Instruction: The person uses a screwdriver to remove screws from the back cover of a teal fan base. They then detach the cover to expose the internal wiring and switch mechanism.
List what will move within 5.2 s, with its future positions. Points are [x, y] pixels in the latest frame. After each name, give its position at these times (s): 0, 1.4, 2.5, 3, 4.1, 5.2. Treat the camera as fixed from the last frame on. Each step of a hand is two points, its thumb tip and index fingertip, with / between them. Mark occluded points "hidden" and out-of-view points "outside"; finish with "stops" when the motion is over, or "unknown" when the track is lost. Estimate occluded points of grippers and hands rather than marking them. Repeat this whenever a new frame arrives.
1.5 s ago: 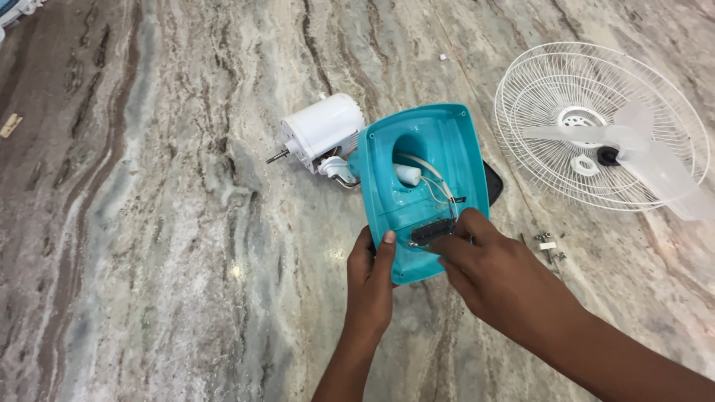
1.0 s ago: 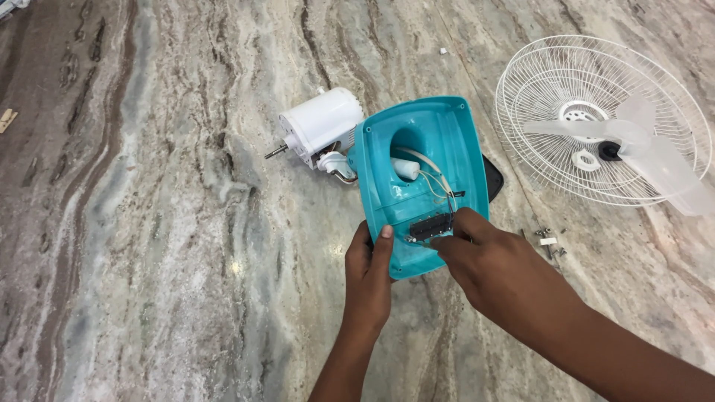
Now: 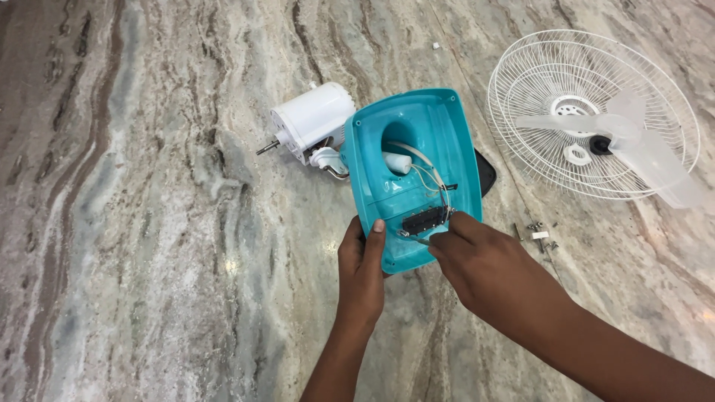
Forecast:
teal fan base with white motor: [412, 178] [414, 181] [413, 179] [411, 182] [375, 183] [347, 171]
green-handled screwdriver: [422, 240] [408, 265] [443, 270] [440, 268] [521, 259] [583, 216]
left hand: [376, 220]/[391, 214] [380, 227]/[391, 218] [377, 224]/[390, 211] [373, 227]/[386, 215] [325, 225]/[336, 211] [361, 234]/[349, 218]
right hand: [438, 260]/[433, 245] [417, 250]/[413, 240] [454, 277]/[434, 238] [453, 275]/[442, 253] [495, 259]/[498, 253] [583, 209]/[566, 194]

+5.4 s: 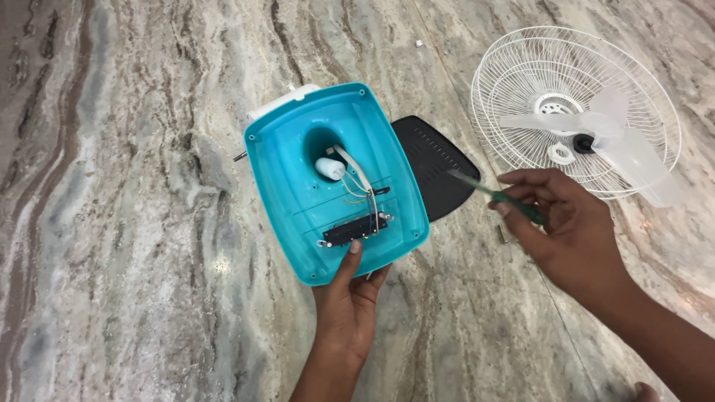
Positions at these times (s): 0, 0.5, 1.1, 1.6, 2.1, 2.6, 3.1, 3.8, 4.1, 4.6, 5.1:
teal fan base with white motor: [335, 184] [355, 184] [369, 185] [373, 186] [379, 186] [372, 183] [377, 184] stops
green-handled screwdriver: [499, 198] [457, 230] [456, 231] [433, 230] [433, 229] [436, 226] [438, 227] [434, 229] [438, 227] [438, 229] [430, 229]
left hand: [357, 245]/[334, 228] [373, 245]/[346, 226] [383, 245]/[354, 226] [383, 245]/[362, 232] [385, 244]/[366, 229] [380, 242]/[361, 226] [383, 243]/[368, 228] stops
right hand: [508, 215]/[502, 187] [464, 240]/[455, 221] [459, 241]/[453, 224] [479, 256]/[440, 230] [478, 261]/[438, 225] [466, 247]/[449, 223] [452, 248]/[449, 219] [464, 253]/[444, 228] [447, 249]/[445, 224] [452, 252]/[445, 228] [459, 256]/[437, 232]

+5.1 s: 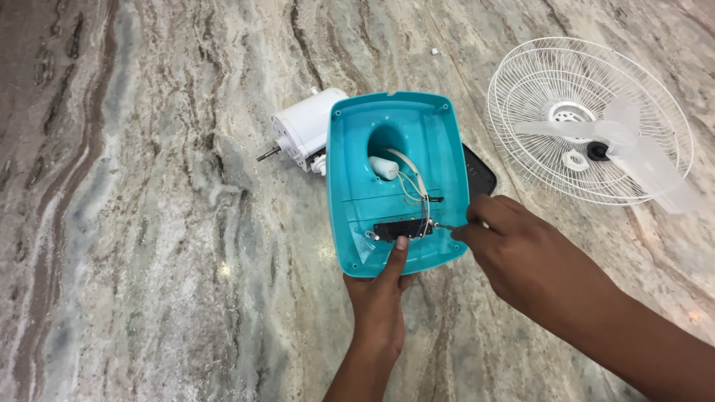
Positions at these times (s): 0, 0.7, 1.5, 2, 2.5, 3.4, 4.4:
green-handled screwdriver: [450, 228] [456, 229] [450, 226] [448, 229] [451, 233] [450, 231] [553, 216]
right hand: [479, 255]/[457, 231] [463, 249]/[462, 228] [484, 255]/[457, 227] [480, 255]/[456, 229] [462, 255]/[465, 236] [441, 242]/[443, 223] [523, 214]/[523, 205]

